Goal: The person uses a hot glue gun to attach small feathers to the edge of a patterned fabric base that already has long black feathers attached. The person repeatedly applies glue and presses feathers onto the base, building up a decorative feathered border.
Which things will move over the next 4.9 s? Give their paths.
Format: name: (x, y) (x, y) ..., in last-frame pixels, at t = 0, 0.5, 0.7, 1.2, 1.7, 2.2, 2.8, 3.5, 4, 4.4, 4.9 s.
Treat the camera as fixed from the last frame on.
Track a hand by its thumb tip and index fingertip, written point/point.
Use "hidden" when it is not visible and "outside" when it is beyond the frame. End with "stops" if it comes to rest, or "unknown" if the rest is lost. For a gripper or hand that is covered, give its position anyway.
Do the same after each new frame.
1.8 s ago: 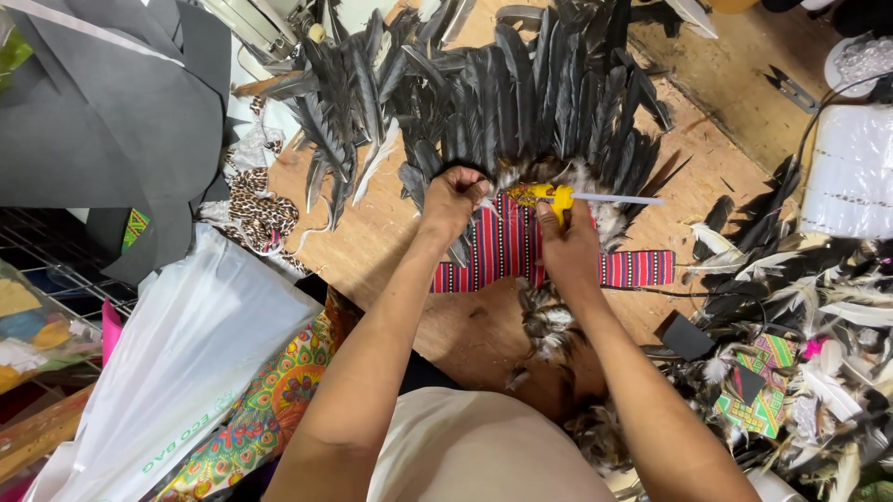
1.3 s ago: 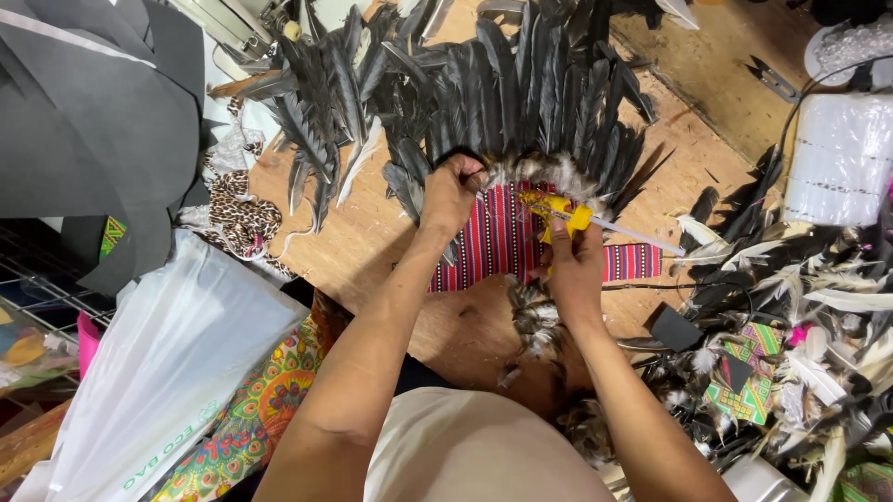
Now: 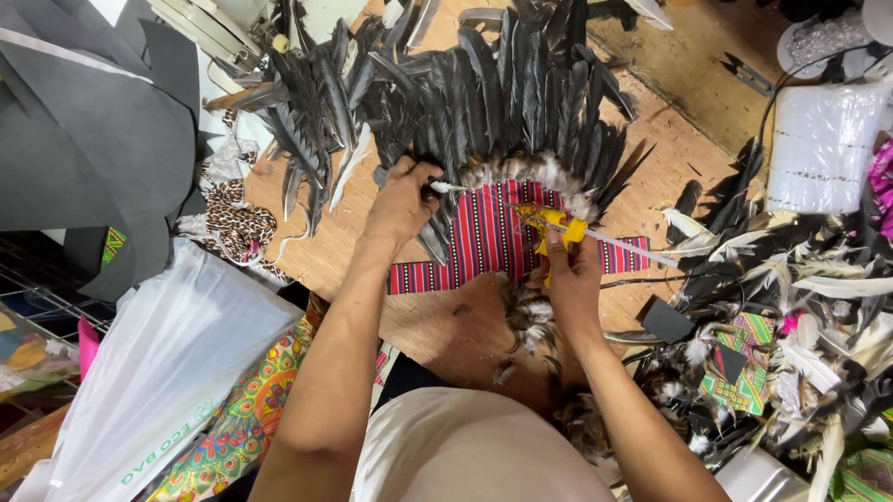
yellow hot glue gun: (557, 223) (594, 237) (607, 257) (611, 354) outside (881, 403) (645, 367) (654, 350) (652, 345) (612, 361) (606, 340)
small white fluffy feather: (441, 187) (447, 210) (492, 267) (563, 364) hidden hidden hidden hidden hidden hidden hidden
small brown and white feather: hidden hidden hidden hidden hidden hidden hidden hidden (529, 359) (556, 383) (561, 350)
left hand: (430, 199)/(439, 176) (445, 218)/(445, 206) (486, 277)/(490, 261) (565, 382)/(545, 348) (520, 410)/(500, 422) (486, 332)/(528, 305) (556, 352)/(559, 339) (475, 385)/(493, 365) (525, 358)/(527, 350) (553, 368)/(552, 365) (551, 353)/(551, 337)
right hand: (558, 233)/(551, 240) (599, 240)/(588, 246) (620, 267)/(604, 254) (622, 365)/(604, 333) outside (880, 410)/outside (669, 373)/(638, 347) (684, 362)/(641, 335) (667, 352)/(651, 327) (627, 376)/(611, 344) (632, 347)/(589, 328)

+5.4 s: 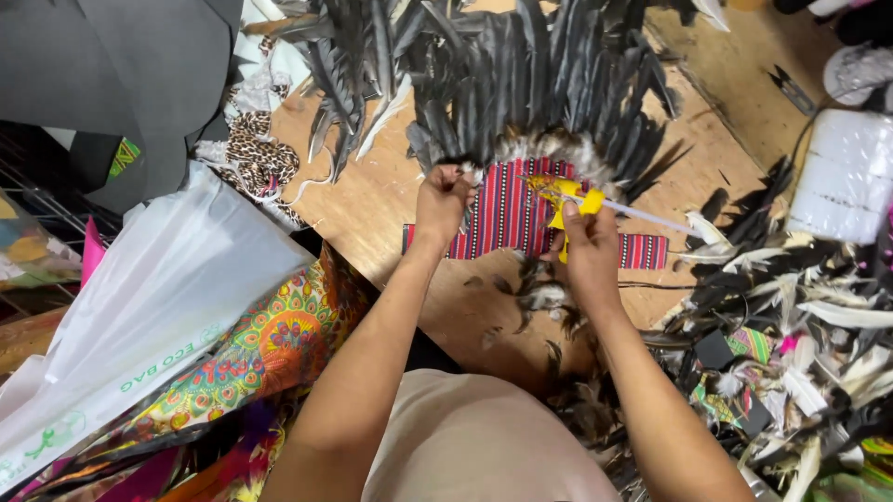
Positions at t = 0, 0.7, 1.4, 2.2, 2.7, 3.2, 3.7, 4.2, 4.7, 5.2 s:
yellow hot glue gun: (567, 194) (547, 170) (575, 225) (652, 285) (680, 347) (680, 354) (651, 316) (644, 315) (661, 322) (618, 269)
small brown and white feather: (473, 174) (489, 157) (491, 151) (497, 150) (497, 150) (497, 150) hidden hidden hidden hidden
small white brown-tipped feather: hidden hidden hidden hidden (547, 276) (570, 291) (580, 326) (594, 328) (597, 324) (516, 224)
left hand: (469, 177)/(466, 174) (492, 158)/(486, 156) (495, 158)/(487, 150) (492, 177)/(493, 176) (543, 280)/(532, 275) (568, 302)/(565, 290) (571, 325)/(575, 305) (578, 341)/(590, 317) (591, 350)/(590, 314) (518, 222)/(526, 221)
right hand: (574, 195)/(572, 211) (538, 177)/(547, 192) (572, 236)/(570, 241) (654, 292)/(644, 300) (681, 356)/(668, 354) (688, 371)/(671, 362) (669, 329)/(649, 308) (664, 330)/(643, 307) (689, 332)/(647, 319) (632, 279)/(616, 272)

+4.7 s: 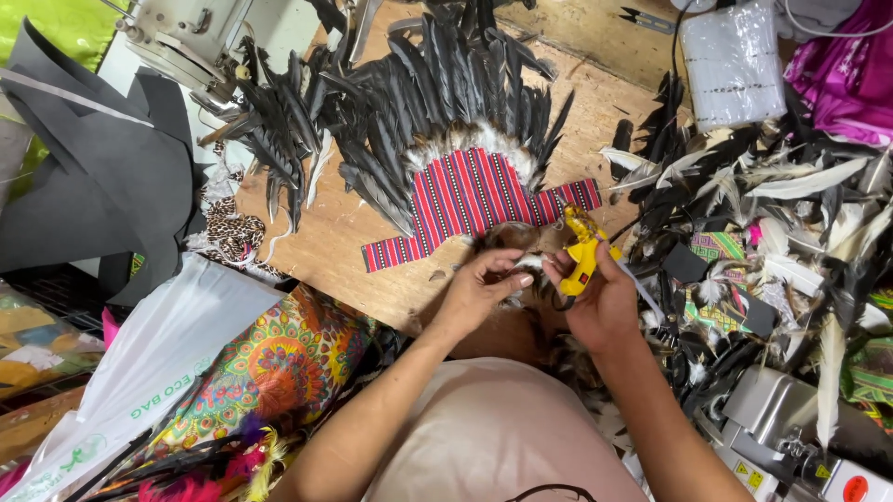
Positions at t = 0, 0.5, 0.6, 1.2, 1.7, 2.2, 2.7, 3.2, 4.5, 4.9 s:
yellow hot glue gun: (586, 241) (529, 209) (511, 195) (447, 163) (446, 164) (476, 182) (566, 213) (604, 258) (595, 236) (563, 237)
small white brown-tipped feather: (529, 262) (431, 204) (401, 182) (404, 172) (410, 166) stops
small pale downy feather: hidden hidden hidden hidden hidden hidden hidden hidden (533, 245) (517, 274)
left hand: (526, 283)/(518, 255) (433, 202)/(439, 199) (408, 184)/(408, 181) (408, 167)/(407, 168) (410, 165)/(408, 164) (413, 168)/(405, 162) (438, 185)/(432, 192) (493, 242)/(484, 230) (526, 255)/(521, 259) (525, 274)/(521, 273)
right hand: (609, 238)/(578, 245) (538, 211)/(533, 214) (517, 199)/(518, 200) (445, 171)/(457, 180) (442, 173)/(451, 180) (474, 186)/(477, 196) (569, 219)/(568, 222) (610, 271)/(606, 287) (615, 245)/(584, 234) (574, 253)/(561, 234)

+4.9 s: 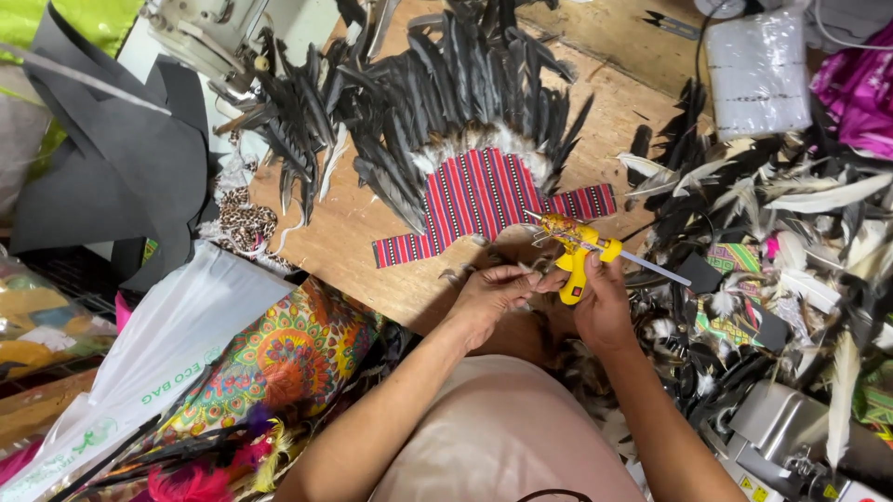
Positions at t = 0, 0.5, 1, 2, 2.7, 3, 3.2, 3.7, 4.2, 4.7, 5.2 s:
yellow hot glue gun: (580, 241) (482, 178) (466, 164) (523, 184) (566, 237) (563, 246) (550, 249) (499, 216) (454, 168) (459, 169) (503, 193)
small pale downy feather: (532, 276) (414, 189) (415, 172) (420, 161) (419, 165) (419, 165) (419, 165) hidden hidden hidden hidden
small grey-brown feather: hidden hidden hidden hidden (452, 277) (451, 281) (459, 267) (434, 234) (405, 189) (423, 179) (419, 171)
left hand: (540, 277)/(535, 275) (414, 184)/(415, 182) (417, 170)/(417, 169) (424, 168)/(418, 168) (449, 290)/(450, 271) (446, 286)/(449, 279) (456, 270)/(452, 263) (438, 235)/(436, 232) (400, 186)/(400, 186) (424, 176)/(421, 175) (426, 175)/(418, 175)
right hand: (591, 258)/(578, 239) (482, 181)/(489, 194) (465, 174)/(475, 183) (527, 186)/(529, 196) (570, 243)/(566, 249) (569, 253)/(567, 252) (560, 257)/(556, 258) (503, 217)/(506, 220) (451, 177)/(465, 187) (456, 179)/(467, 189) (503, 198)/(509, 204)

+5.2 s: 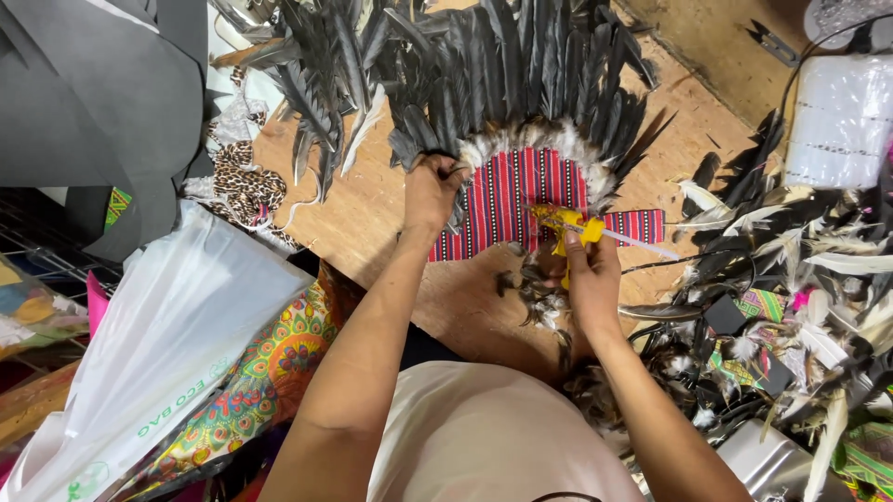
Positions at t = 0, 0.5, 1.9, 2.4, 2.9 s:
yellow hot glue gun: (572, 223) (611, 244) (595, 309) (577, 295) (594, 263)
small dark brown feather: hidden hidden (549, 331) (538, 329) (496, 258)
left hand: (471, 171)/(460, 168) (468, 162)/(450, 155) (551, 327)/(546, 319) (534, 330)/(539, 317) (485, 259)/(484, 247)
right hand: (574, 231)/(574, 235) (616, 257)/(611, 260) (616, 313)/(591, 303) (583, 310)/(579, 297) (604, 283)/(593, 271)

